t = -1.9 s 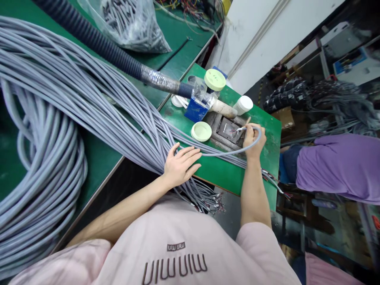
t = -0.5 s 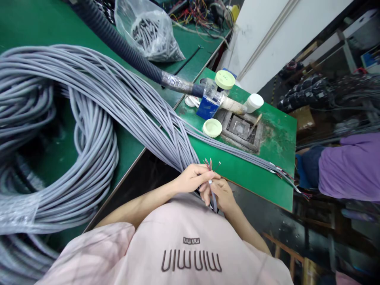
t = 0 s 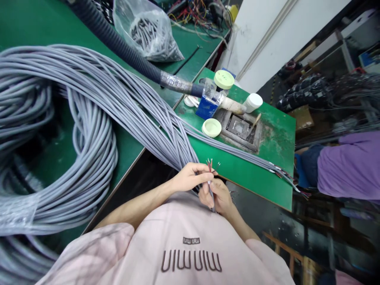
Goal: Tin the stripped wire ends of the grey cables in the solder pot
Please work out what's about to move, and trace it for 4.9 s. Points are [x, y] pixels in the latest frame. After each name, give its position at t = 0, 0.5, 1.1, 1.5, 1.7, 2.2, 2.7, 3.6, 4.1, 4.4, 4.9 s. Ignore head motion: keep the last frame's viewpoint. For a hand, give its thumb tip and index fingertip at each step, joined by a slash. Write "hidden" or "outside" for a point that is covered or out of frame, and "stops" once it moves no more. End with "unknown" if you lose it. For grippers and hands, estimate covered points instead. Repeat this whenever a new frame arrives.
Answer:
grey cable with stripped wire ends: [212, 198] [208, 196] [207, 194] [207, 193] [206, 193] [210, 192] [216, 189] [216, 184] [218, 184] stops
left hand: [215, 175]/[210, 182] [211, 168]/[206, 164] [208, 162]/[202, 163] [206, 161]/[202, 163] [207, 161]/[202, 162] [206, 166]/[205, 166] [209, 172]/[209, 170] [212, 155]/[208, 156] stops
right hand: [211, 182]/[206, 193] [204, 180]/[200, 188] [201, 178]/[198, 186] [201, 176]/[197, 184] [200, 175]/[197, 184] [203, 175]/[201, 177] [210, 164]/[205, 168] [212, 157]/[210, 160] [214, 155]/[211, 156] stops

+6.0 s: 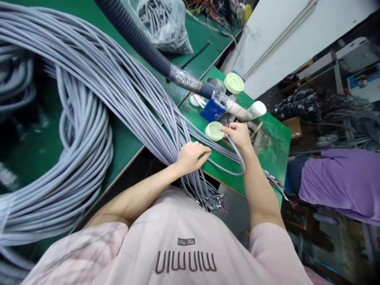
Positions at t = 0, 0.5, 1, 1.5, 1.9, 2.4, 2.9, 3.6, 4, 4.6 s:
grey cable with stripped wire ends: [239, 155] [236, 153] [243, 151] [254, 155] [252, 155] [253, 172] [246, 187] [241, 189] stops
right hand: [222, 128]/[227, 134] [217, 129]/[224, 133] [226, 126]/[233, 132] [245, 132]/[249, 136] [243, 132]/[247, 136] [251, 143]/[249, 146] [242, 162]/[240, 164] [232, 160]/[225, 164] [231, 159]/[222, 163] [226, 158]/[222, 169]

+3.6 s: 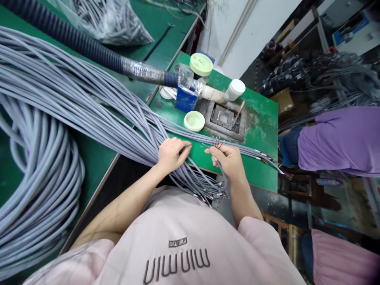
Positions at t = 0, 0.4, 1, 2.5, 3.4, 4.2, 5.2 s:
grey cable with stripped wire ends: [224, 175] [224, 175] [222, 175] [216, 183] [226, 165] [223, 158] [239, 147]
left hand: [191, 147]/[190, 147] [190, 147]/[190, 147] [191, 147]/[191, 146] [199, 164]/[197, 162] [208, 156]/[206, 157] [195, 156]/[198, 151] [194, 156]/[197, 153]
right hand: [209, 147]/[205, 153] [208, 147]/[203, 153] [204, 147]/[204, 159] [196, 168]/[200, 181] [211, 155]/[210, 155] [199, 121]/[202, 125] [225, 118]/[228, 122]

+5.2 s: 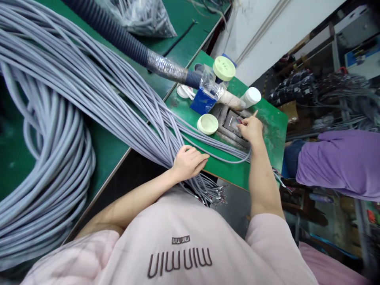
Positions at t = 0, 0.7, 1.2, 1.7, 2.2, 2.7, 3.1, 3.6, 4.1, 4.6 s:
grey cable with stripped wire ends: [248, 156] [251, 153] [245, 218] hidden hidden hidden hidden hidden hidden hidden
grey cable with stripped wire ends: [277, 176] [277, 176] [277, 176] [283, 178] [284, 194] [216, 182] [221, 192] [221, 190] [219, 192] [223, 191]
left hand: [206, 160]/[209, 157] [205, 160]/[209, 157] [207, 167]/[207, 163] [224, 151]/[224, 148] [218, 184]/[214, 180] [228, 173]/[222, 176] [233, 179]/[226, 181] [223, 163]/[221, 160] [227, 159]/[221, 157] [222, 163]/[217, 162]
right hand: [238, 125]/[240, 129] [242, 124]/[245, 130] [272, 207]/[257, 211] [215, 197]/[211, 195] [309, 192]/[294, 180] [216, 200]/[207, 202] [226, 185]/[219, 191] [223, 182]/[217, 189] [221, 183]/[215, 189] [226, 177]/[217, 178]

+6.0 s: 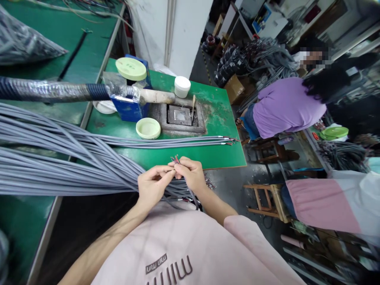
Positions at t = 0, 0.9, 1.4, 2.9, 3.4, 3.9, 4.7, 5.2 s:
grey cable with stripped wire ends: [192, 190] [181, 186] [184, 154] [204, 134] [206, 136] [198, 138] [199, 167] [205, 135]
left hand: [174, 171]/[173, 170] [168, 165]/[168, 167] [151, 162]/[153, 157] [154, 165]/[155, 163] unknown
right hand: [174, 165]/[169, 170] [171, 160]/[173, 169] [156, 127]/[164, 135] [181, 112]/[183, 114] [182, 113]/[184, 115] [165, 116]/[171, 121] [155, 121]/[159, 124] [183, 113]/[185, 116]

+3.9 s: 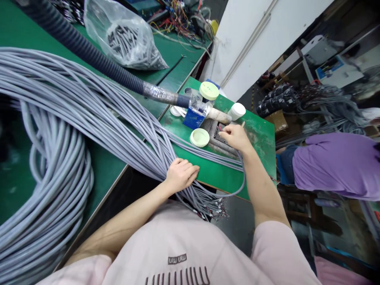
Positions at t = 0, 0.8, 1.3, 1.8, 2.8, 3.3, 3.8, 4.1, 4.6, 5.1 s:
grey cable with stripped wire ends: [242, 163] [233, 190] [245, 161] [244, 161] [220, 194] [222, 191] [214, 207] [209, 211] [202, 210] [201, 202]
left hand: [197, 170]/[198, 170] [197, 170]/[198, 169] [197, 170]/[198, 169] [197, 170]/[198, 169] [205, 171]/[204, 169] [215, 170]/[213, 161] [224, 191]/[223, 197] [218, 195]/[220, 199] [207, 192]/[210, 197] [202, 183]/[206, 186]
right hand: [221, 133]/[223, 138] [209, 133]/[210, 136] [231, 134]/[231, 137] [230, 135]/[231, 137] [206, 170]/[206, 175] [219, 182]/[221, 163] [224, 179]/[217, 173] [222, 169]/[222, 171] [207, 174]/[207, 176] [215, 170]/[213, 168]

